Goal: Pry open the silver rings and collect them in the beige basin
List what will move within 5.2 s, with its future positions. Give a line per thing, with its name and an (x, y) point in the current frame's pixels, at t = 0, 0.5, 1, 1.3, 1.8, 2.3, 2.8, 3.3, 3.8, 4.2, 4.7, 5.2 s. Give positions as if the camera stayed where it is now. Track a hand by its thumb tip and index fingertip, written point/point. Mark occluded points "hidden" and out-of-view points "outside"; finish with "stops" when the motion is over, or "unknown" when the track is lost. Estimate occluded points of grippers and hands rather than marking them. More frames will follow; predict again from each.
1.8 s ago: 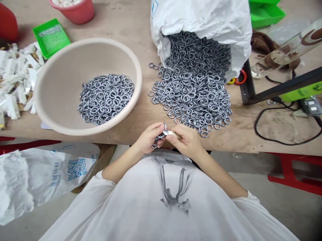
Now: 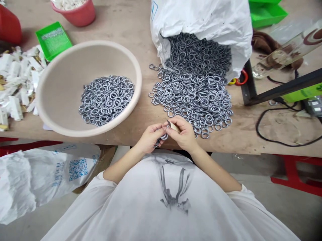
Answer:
small white-handled blade tool: (173, 126) (170, 134) (170, 134) (181, 121) (188, 118) (197, 116) (192, 121) (187, 121) (191, 115) (180, 125) (188, 113) (171, 120)
bunch of silver rings: hidden hidden hidden hidden hidden hidden (172, 119) (175, 122) (178, 122) (174, 119) (176, 129) (152, 125)
left hand: (170, 127)/(167, 132) (164, 126)/(163, 132) (165, 129)/(163, 135) (167, 137)/(166, 145) (117, 95)/(117, 99) (179, 126)/(184, 115) (170, 119)/(173, 117) (180, 124)/(176, 127) (182, 118)/(176, 127) (178, 119)/(172, 125) (179, 124)/(173, 135) (156, 123)/(156, 120)
right hand: (164, 128)/(164, 126) (167, 138)/(171, 140) (165, 136)/(172, 140) (180, 118)/(179, 127) (190, 116)/(185, 125) (202, 113)/(192, 121) (190, 121)/(188, 126) (179, 122)/(179, 126) (185, 116)/(181, 122) (174, 127)/(180, 133) (183, 114)/(185, 123) (167, 123)/(167, 120)

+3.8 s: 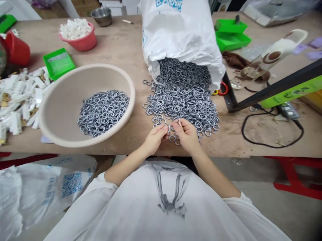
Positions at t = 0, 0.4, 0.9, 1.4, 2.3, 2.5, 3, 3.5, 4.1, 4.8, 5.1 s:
small white-handled blade tool: (179, 123) (170, 133) (178, 122) (164, 128) (177, 123) (168, 133) (169, 122) (164, 127) (172, 131) stops
bunch of silver rings: (168, 130) (165, 128) (166, 137) (146, 134) (165, 132) (162, 131) (160, 139) (148, 139) (159, 141) (158, 141) (160, 143)
left hand: (171, 127)/(167, 134) (168, 127)/(164, 133) (168, 132)/(164, 142) (149, 131)/(150, 130) (168, 128)/(164, 136) (165, 128)/(160, 135) (161, 137)/(158, 146) (152, 128)/(155, 136) (167, 131)/(165, 140) (166, 130)/(164, 137) (169, 133)/(164, 142)
right hand: (173, 124)/(172, 130) (165, 135)/(171, 140) (173, 123)/(176, 131) (160, 131)/(160, 129) (172, 124)/(169, 128) (166, 133)/(168, 138) (163, 124)/(166, 126) (155, 133)/(158, 130) (163, 135)/(166, 136) (166, 131)/(158, 132) (164, 131)/(157, 134)

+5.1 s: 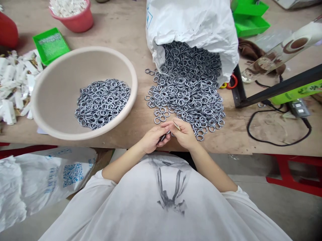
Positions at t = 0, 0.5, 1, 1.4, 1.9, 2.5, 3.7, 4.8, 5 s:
small white-handled blade tool: (177, 125) (171, 130) (167, 117) (168, 118) (173, 122) (164, 130) (166, 129) (167, 125) (170, 115)
bunch of silver rings: (163, 137) (162, 133) (150, 134) (152, 131) (162, 128) (159, 126) (159, 132) (158, 138) (143, 133)
left hand: (173, 127)/(167, 136) (169, 122)/(162, 133) (156, 129)/(159, 130) (157, 122)/(155, 126) (165, 121)/(161, 130) (162, 118)/(158, 128) (165, 124)/(161, 129) (163, 129)/(159, 137) (141, 127)/(143, 130)
right hand: (169, 125)/(160, 128) (166, 132)/(173, 138) (163, 121)/(166, 118) (161, 119)/(162, 123) (167, 124)/(165, 124) (160, 132)/(166, 139) (159, 128)/(162, 130) (165, 125)/(168, 131) (164, 116)/(167, 116)

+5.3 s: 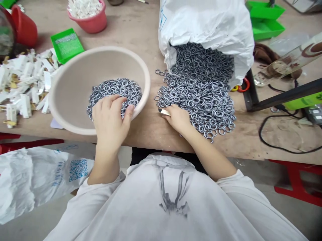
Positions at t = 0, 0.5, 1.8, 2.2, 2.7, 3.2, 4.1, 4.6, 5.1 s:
small white-handled blade tool: (165, 112) (183, 117) (182, 115) (176, 110) (170, 116) (171, 127) (174, 113) (177, 118) (184, 120)
bunch of silver rings: hidden (178, 122) (167, 130) (159, 130) (162, 122) (165, 124) (161, 132) (166, 127) (173, 129)
left hand: (132, 106)/(128, 101) (177, 125)/(182, 120) (171, 118)/(167, 124) (162, 120)/(161, 125) (164, 121)/(162, 126) (167, 117)/(163, 130) (166, 125)/(167, 132) (171, 121)/(168, 127) (179, 124)/(172, 131)
right hand: (163, 116)/(164, 112) (178, 118)/(176, 127) (180, 117)/(181, 126) (166, 113)/(167, 114) (163, 115)/(165, 123) (168, 128)/(171, 130) (172, 114)/(174, 111) (171, 121)/(171, 124) (177, 122)/(175, 123)

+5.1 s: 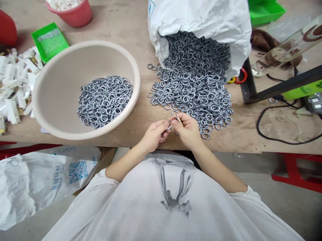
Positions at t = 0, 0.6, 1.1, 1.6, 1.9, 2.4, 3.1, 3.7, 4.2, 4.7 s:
small white-handled blade tool: (178, 118) (169, 128) (173, 111) (174, 122) (182, 116) (176, 126) (178, 118) (177, 116) (180, 120) (171, 127)
bunch of silver rings: (168, 129) (163, 124) (153, 131) (165, 125) (171, 128) (167, 127) (160, 131) (166, 131) (168, 132) (165, 128)
left hand: (173, 123)/(166, 130) (168, 123)/(161, 131) (157, 125)/(160, 123) (170, 118)/(166, 127) (177, 120)/(170, 130) (170, 116)/(167, 129) (165, 123)/(167, 128) (172, 121)/(171, 131) (175, 119)/(170, 130) (170, 119)/(166, 129)
right hand: (170, 121)/(170, 122) (167, 127)/(171, 133) (172, 113)/(174, 114) (166, 123)/(165, 125) (175, 118)/(175, 120) (171, 129)/(173, 132) (174, 119)/(179, 118) (171, 121)/(172, 128) (173, 120)/(172, 122) (168, 127)/(174, 134)

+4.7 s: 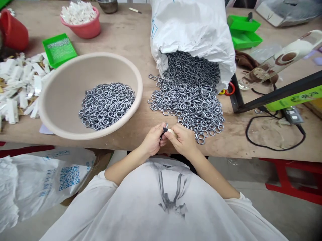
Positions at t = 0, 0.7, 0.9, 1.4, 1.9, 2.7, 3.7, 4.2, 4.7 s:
small white-handled blade tool: (169, 131) (171, 116) (173, 122) (169, 129) (178, 117) (176, 119) (178, 124) (174, 131) (174, 115)
bunch of silver rings: (164, 131) (152, 132) (162, 128) (163, 131) (166, 139) (156, 130) (168, 135) (164, 133) (160, 134)
left hand: (168, 122)/(164, 133) (156, 122)/(156, 126) (166, 121)/(165, 127) (167, 121)/(163, 130) (171, 130)/(165, 141) (165, 124)/(163, 127) (175, 125)/(170, 132) (170, 122)/(166, 130) (165, 128)/(165, 132)
right hand: (166, 131)/(172, 138) (162, 117)/(162, 119) (165, 121)/(165, 126) (168, 131)/(169, 134) (175, 118)/(176, 125) (171, 119)/(172, 126) (171, 124)/(170, 126) (169, 133)/(170, 137) (171, 118)/(173, 115)

